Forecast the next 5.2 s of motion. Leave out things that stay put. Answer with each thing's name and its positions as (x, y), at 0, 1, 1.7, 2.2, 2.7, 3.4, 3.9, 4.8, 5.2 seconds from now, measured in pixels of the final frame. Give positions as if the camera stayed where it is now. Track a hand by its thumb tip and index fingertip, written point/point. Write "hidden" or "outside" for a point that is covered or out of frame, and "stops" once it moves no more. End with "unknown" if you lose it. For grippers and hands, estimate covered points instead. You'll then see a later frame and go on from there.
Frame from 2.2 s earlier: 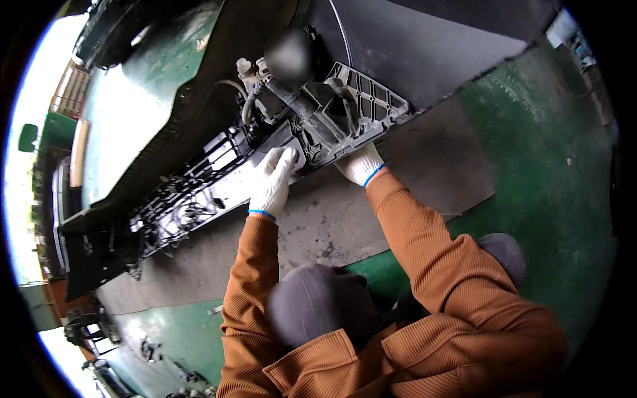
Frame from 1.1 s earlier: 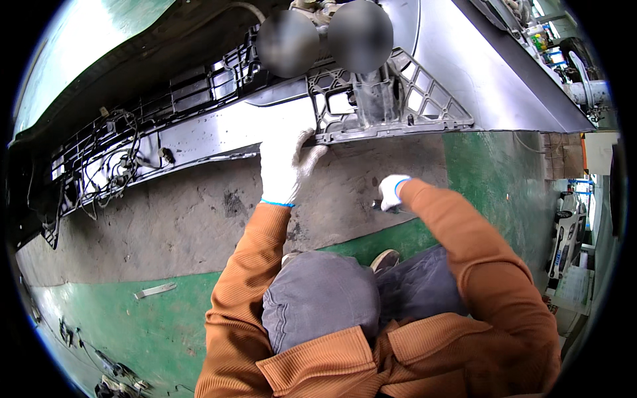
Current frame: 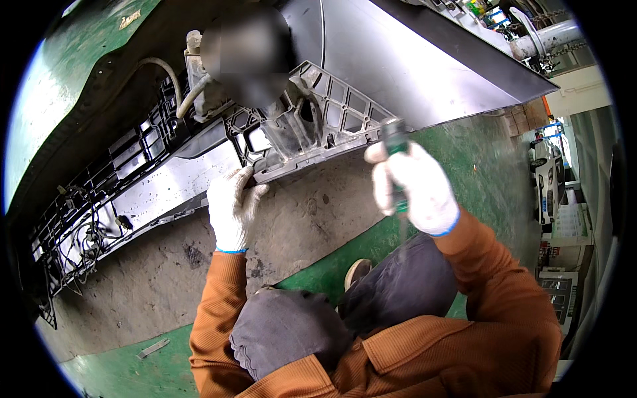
green-handled screwdriver: (398, 174) (337, 159) (317, 217) (338, 231) stops
large dark car bumper with hose and wiring: (164, 154) (166, 160) (153, 166) (151, 173) (157, 173) (159, 168) (144, 169) (121, 184) (125, 182)
left hand: (261, 188)/(247, 170) (259, 190)/(247, 172) (257, 190)/(245, 171) (252, 191)/(238, 174) (254, 192)/(236, 174) (254, 192)/(236, 175) (254, 192)/(237, 174) (172, 102)/(180, 105) (168, 113)/(171, 115)
right hand: (385, 158)/(368, 163) (320, 172)/(302, 206) (318, 231)/(327, 237) (333, 186)/(334, 181) (325, 140)/(332, 177) (325, 152)/(336, 180) (347, 127)/(342, 158) (343, 135)/(335, 153) (340, 136)/(331, 150)

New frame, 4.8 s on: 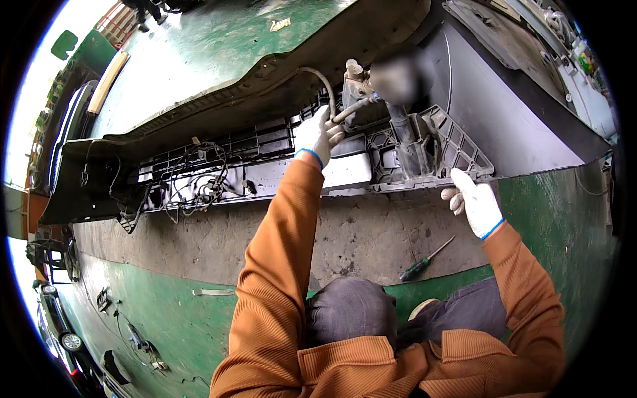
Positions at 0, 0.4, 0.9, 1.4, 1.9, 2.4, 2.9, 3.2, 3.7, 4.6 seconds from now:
large dark car bumper with hose and wiring: (269, 154) (271, 155) (273, 153) (274, 154) (272, 152) (266, 148) (246, 152) (246, 156) (256, 160) (273, 155)
left hand: (326, 108)/(332, 112) (319, 116)/(321, 118) (318, 114)/(320, 115) (315, 113)/(319, 117) (325, 110)/(328, 122) (328, 117)/(332, 123) (278, 158)/(284, 164) (261, 150)/(269, 156) (352, 133)/(353, 135) (340, 130)/(340, 131)
right hand: (457, 173)/(447, 187) (454, 173)/(445, 184) (448, 170)/(441, 189) (376, 216)/(380, 201) (390, 116)/(403, 105) (333, 109)/(344, 104) (333, 124)/(335, 121) (331, 136)/(331, 132) (346, 124)/(354, 123) (316, 86)/(316, 86)

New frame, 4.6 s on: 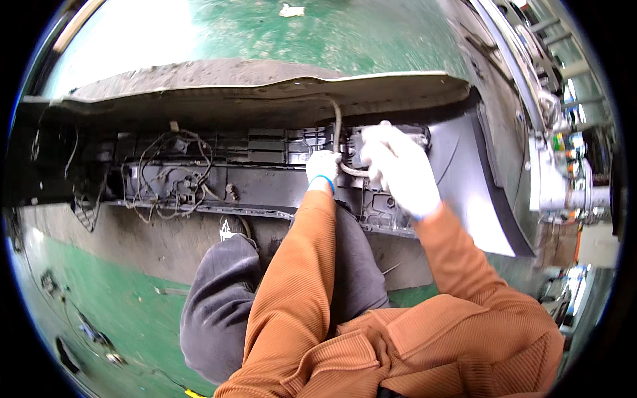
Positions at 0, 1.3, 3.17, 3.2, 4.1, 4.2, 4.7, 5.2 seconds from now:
green-handled screwdriver: (391, 270) (378, 232) (356, 197) (356, 197) (353, 187) (352, 187) (359, 197) (380, 206)
right hand: (374, 152)/(368, 145) (375, 228)/(371, 235) (345, 178)/(344, 181) (344, 178)/(344, 181) (347, 186)/(344, 180) (347, 185)/(345, 179) (356, 198)/(358, 197) (373, 210)/(368, 214)

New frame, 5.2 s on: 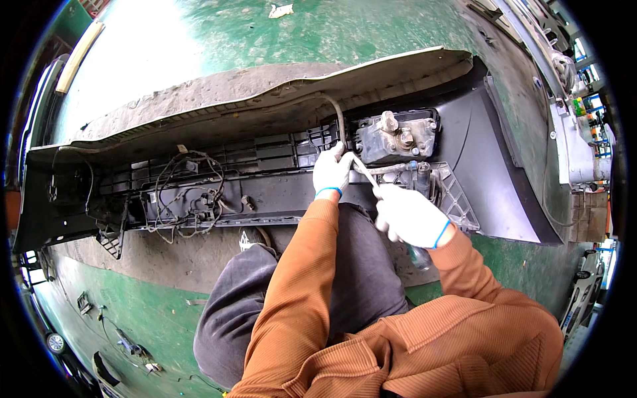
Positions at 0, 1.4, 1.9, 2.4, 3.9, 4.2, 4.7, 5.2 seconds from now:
green-handled screwdriver: (388, 202) (386, 110) (384, 114) (383, 113) (381, 114) (382, 117) (379, 116) (376, 116)
left hand: (349, 154)/(341, 145) (349, 141)/(343, 133) (349, 137)/(343, 133) (346, 149)/(350, 157) (346, 146)/(348, 148) (351, 145)/(349, 147) (354, 133)/(342, 136) (349, 123)/(336, 124)
right hand: (379, 210)/(375, 214) (377, 130)/(387, 118) (379, 132)/(389, 120) (379, 130)/(391, 119) (382, 131)/(390, 121) stops

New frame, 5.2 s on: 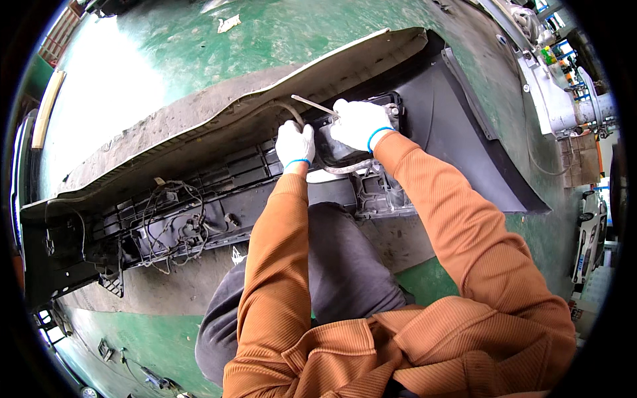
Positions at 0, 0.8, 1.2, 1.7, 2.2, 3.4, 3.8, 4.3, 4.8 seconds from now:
green-handled screwdriver: (332, 112) (334, 172) (322, 175) (325, 189) (326, 172) (319, 168) (319, 164) (319, 166) (353, 174)
left hand: (310, 125)/(297, 128) (303, 118)/(301, 119) (303, 121)/(299, 118) (301, 121)/(300, 121) (301, 120)/(299, 121) (301, 117)/(299, 119) (302, 114)/(299, 119) (303, 114)/(301, 120) (305, 112)/(302, 115)
right hand: (337, 127)/(345, 117) (340, 189)/(337, 163) (318, 182)/(325, 163) (324, 199)/(323, 198) (324, 184)/(322, 183) (311, 184)/(311, 185) (313, 176)/(314, 179) (319, 176)/(309, 180) (347, 193)/(343, 190)

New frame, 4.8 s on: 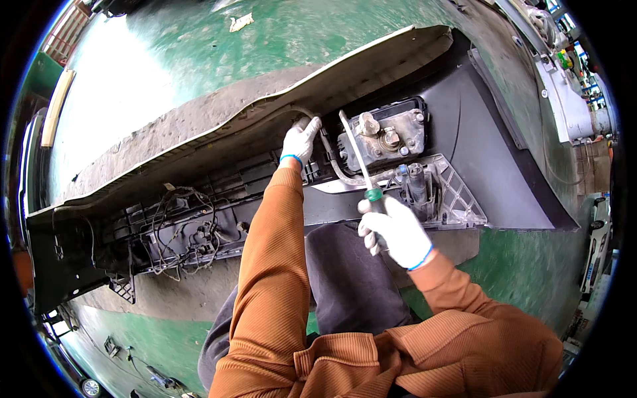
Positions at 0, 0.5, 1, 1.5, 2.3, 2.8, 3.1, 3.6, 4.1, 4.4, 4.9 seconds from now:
green-handled screwdriver: (372, 191) (414, 126) (413, 126) (434, 125) (373, 248) (379, 235) (381, 227) hidden hidden hidden (209, 277)
left hand: (318, 119)/(315, 121) (321, 120)/(327, 126) (318, 125)/(312, 122) (218, 171)/(218, 178) (264, 364)/(270, 371) (299, 347)/(305, 350) (270, 363)/(275, 364) (232, 325)/(225, 322) (257, 367)/(256, 367) (251, 379)/(255, 378) outside
right hand: (366, 212)/(362, 208) (408, 147)/(409, 144) (405, 147)/(407, 143) (423, 147)/(430, 132) (384, 250)/(379, 244) (386, 242)/(385, 232) (384, 240)/(387, 231) (345, 290)/(353, 278) (260, 274)/(268, 262) (214, 278)/(219, 268) (213, 276)/(219, 272)

